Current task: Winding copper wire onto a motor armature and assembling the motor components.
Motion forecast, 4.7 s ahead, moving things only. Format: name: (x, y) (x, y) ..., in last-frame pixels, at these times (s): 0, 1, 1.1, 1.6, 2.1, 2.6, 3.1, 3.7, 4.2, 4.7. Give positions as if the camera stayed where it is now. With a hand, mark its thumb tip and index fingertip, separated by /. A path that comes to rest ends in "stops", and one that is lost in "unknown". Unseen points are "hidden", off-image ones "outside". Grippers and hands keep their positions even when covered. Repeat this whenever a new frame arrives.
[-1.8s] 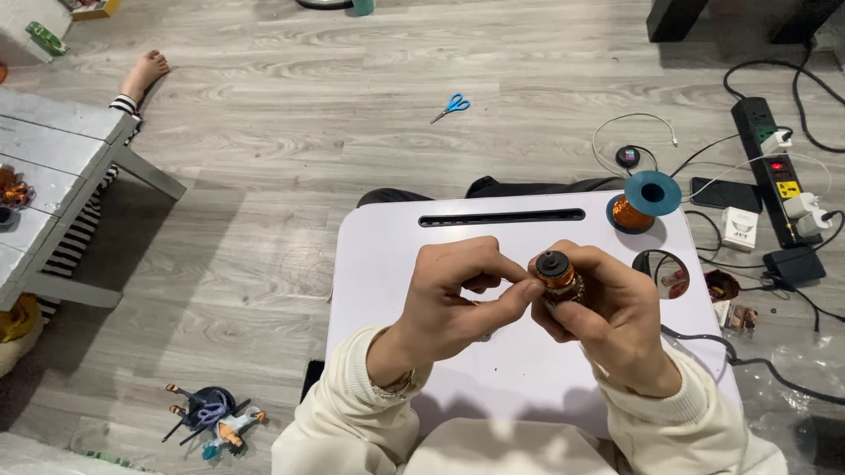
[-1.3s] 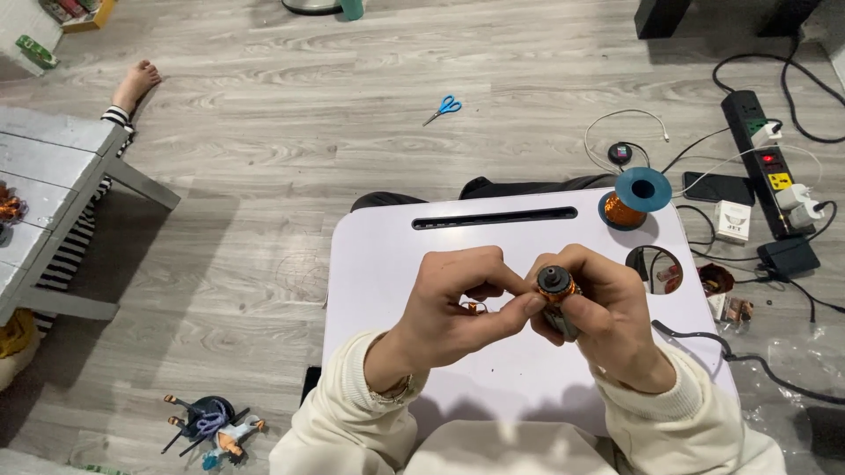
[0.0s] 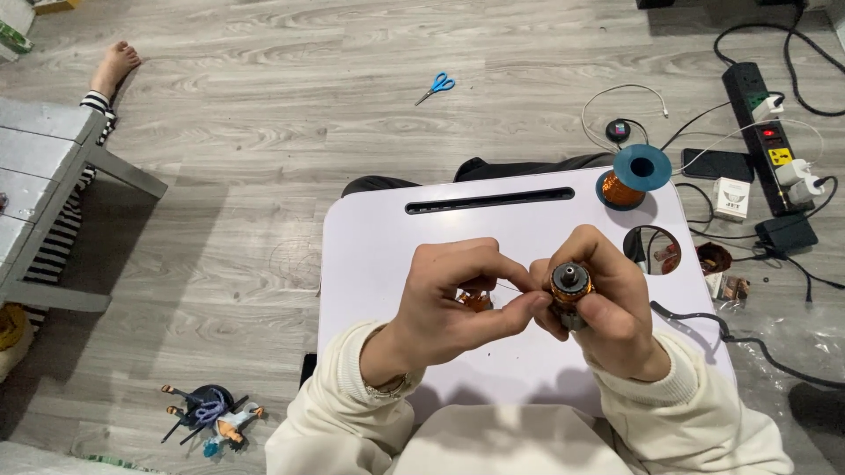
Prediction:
motor armature with copper commutator: (570, 292) (574, 307) (574, 307) (575, 302) (575, 298) (577, 300) (580, 279) (563, 254) (583, 271) (549, 289)
left hand: (538, 297)/(527, 294) (542, 320)/(529, 309) (541, 321)/(531, 309) (542, 313)/(529, 301) (545, 307)/(532, 295) (548, 304)/(532, 289) (551, 311)/(547, 280) (529, 274)/(528, 271) (522, 272)/(527, 269) (543, 301)/(540, 258)
right hand: (572, 299)/(556, 284) (582, 317)/(567, 300) (589, 319)/(564, 302) (584, 311)/(564, 294) (587, 308)/(564, 291) (591, 309)/(567, 292) (580, 285)/(572, 276) (551, 263)/(552, 252) (540, 270)/(566, 255) (519, 284)/(542, 265)

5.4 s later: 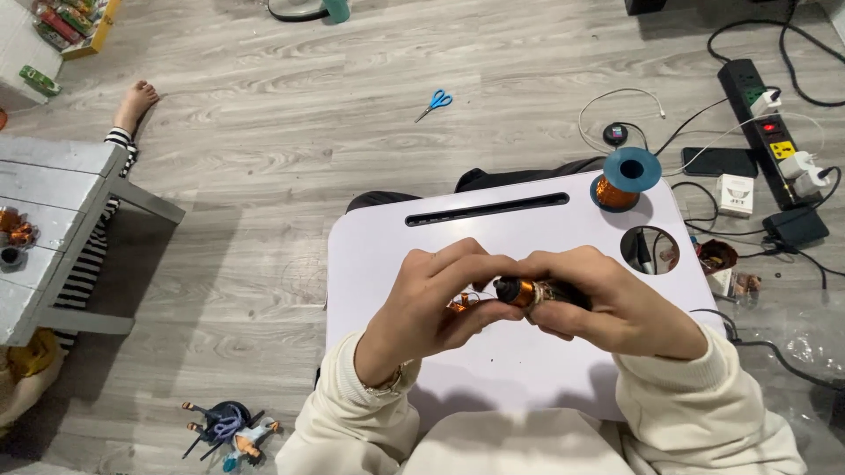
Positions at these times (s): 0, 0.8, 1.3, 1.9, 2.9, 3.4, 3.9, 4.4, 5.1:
motor armature with copper commutator: (544, 293) (565, 272) (564, 275) (569, 286) (537, 302) (537, 308) (532, 304) (543, 282) (541, 282)
left hand: (522, 304)/(521, 272) (500, 276)/(502, 277) (491, 271)/(492, 271) (496, 288)/(495, 293) (519, 315)/(530, 270) (522, 327)/(529, 279) (516, 322)/(520, 279) (509, 309)/(500, 299) (543, 326)/(532, 327)
right hand: (538, 301)/(512, 307) (527, 289)/(535, 265) (564, 289)/(541, 269) (588, 285)/(542, 287) (560, 313)/(514, 291) (551, 322)/(513, 304) (546, 323)/(509, 298) (539, 305)/(529, 271) (562, 308)/(513, 272)

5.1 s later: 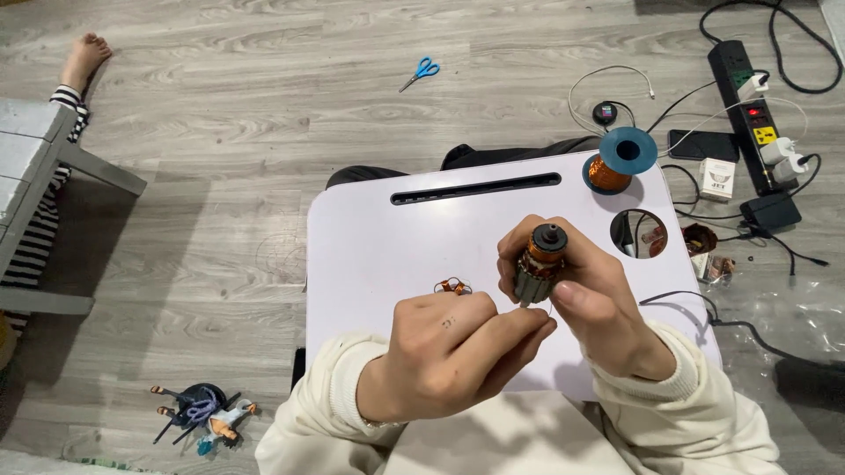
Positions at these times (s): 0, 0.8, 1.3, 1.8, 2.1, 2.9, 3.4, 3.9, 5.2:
motor armature with copper commutator: (539, 267) (535, 291) (522, 309) (522, 307) (522, 307) (527, 311) (528, 310) (539, 306) (524, 292)
left hand: (542, 314)/(530, 316) (462, 303)/(458, 275) (485, 307)/(489, 276) (487, 303)/(493, 261) (489, 302)/(494, 266) (488, 312)/(499, 274) (499, 308)/(502, 275) (516, 313)/(514, 277) (505, 304)/(510, 262)
right hand: (561, 295)/(508, 255) (550, 307)/(491, 231) (522, 337)/(477, 244) (522, 330)/(485, 249) (525, 334)/(485, 252) (524, 337)/(482, 260) (525, 336)/(484, 236) (539, 338)/(498, 232) (521, 308)/(517, 217)

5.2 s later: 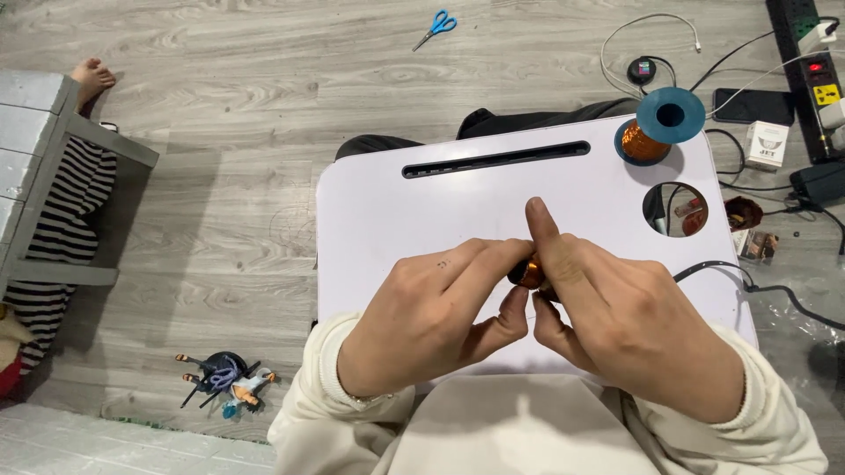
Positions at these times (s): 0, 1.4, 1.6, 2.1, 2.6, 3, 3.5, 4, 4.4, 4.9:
motor armature with copper commutator: (541, 278) (518, 277) (514, 275) (516, 263) (528, 263) (555, 240) (660, 221) (648, 237) (598, 227) (623, 242)
copper-wound cluster of grey tubes: (460, 297) (460, 297) (460, 297) (460, 297) (460, 297) (460, 297) (461, 281) (461, 283) (456, 279) (449, 305)
left hand: (519, 292)/(525, 247) (521, 295)/(518, 252) (514, 288)/(512, 254) (514, 281)/(512, 242) (535, 295)/(528, 239) (517, 276)/(501, 202) (462, 291)/(448, 247) (455, 293)/(481, 263) (460, 300)/(465, 284) (464, 323)/(472, 304)
right hand: (538, 291)/(534, 194) (512, 273)/(520, 200) (523, 265)/(521, 202) (518, 256)/(528, 195) (512, 272)/(545, 194) (531, 260)/(548, 164) (642, 232)/(649, 156) (641, 245)/(647, 196) (608, 238)/(610, 198) (507, 326)/(498, 265)

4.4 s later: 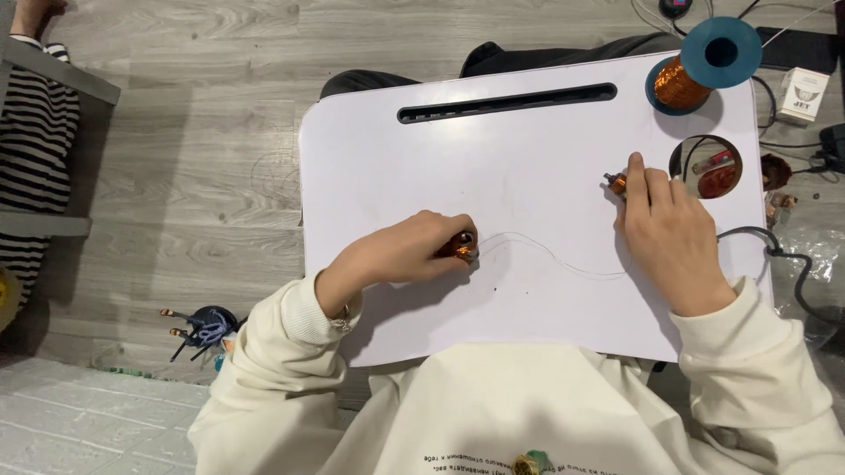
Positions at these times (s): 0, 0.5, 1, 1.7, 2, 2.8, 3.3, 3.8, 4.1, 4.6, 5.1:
motor armature with copper commutator: (621, 186) (654, 207) stops
copper-wound cluster of grey tubes: (459, 245) (453, 279) (459, 294) (485, 198) (466, 191) (469, 149) (486, 249) (501, 173) (487, 148) (497, 248) (464, 146)
left hand: (463, 267)/(468, 248) (469, 296)/(477, 274) (470, 290)/(489, 286) (463, 196)/(466, 160) (458, 191)/(456, 158) (457, 159)/(452, 118) (479, 231)/(503, 217) (472, 175)/(473, 132) (474, 162)/(464, 126) (484, 223)/(506, 207) (453, 153)/(445, 122)
right hand: (631, 198)/(639, 152) (515, 297)/(510, 232) (533, 253)/(531, 255) (508, 226)/(501, 236) (505, 239)/(502, 243) (491, 216)/(479, 218) (524, 208)/(513, 212) (519, 212)/(503, 228) (507, 229)/(490, 238) (528, 201)/(513, 203) (496, 221)/(478, 230)

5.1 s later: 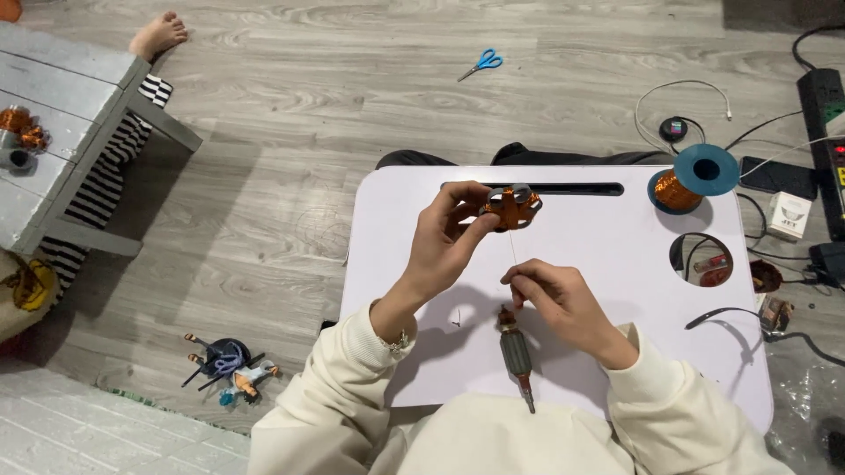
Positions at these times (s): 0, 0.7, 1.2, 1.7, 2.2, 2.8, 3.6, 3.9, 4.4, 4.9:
motor armature with copper commutator: (515, 351) (515, 351) (515, 351) (515, 351) (515, 351) hidden hidden hidden (499, 186) (556, 233)
copper-wound cluster of grey tubes: (510, 207) (533, 257) (510, 239) (528, 266) (517, 224) (497, 265) (451, 215) (449, 212) (415, 233) (461, 232)
left hand: (495, 215)/(492, 191) (512, 254)/(528, 218) (506, 238)/(523, 215) (511, 259)/(529, 229) (502, 231)/(504, 196) (511, 269)/(521, 249) (456, 219)/(451, 192) (454, 217)/(444, 185) (402, 235)/(410, 201) (464, 241)/(457, 202)
right hand: (520, 278)/(503, 284) (556, 248)/(540, 252) (540, 267)/(532, 267) (541, 266)/(530, 270) (518, 281)/(502, 288) (539, 245)/(533, 247) (468, 211)/(467, 214) (445, 236)/(459, 219) (509, 179)/(511, 171) (541, 225)/(574, 213)

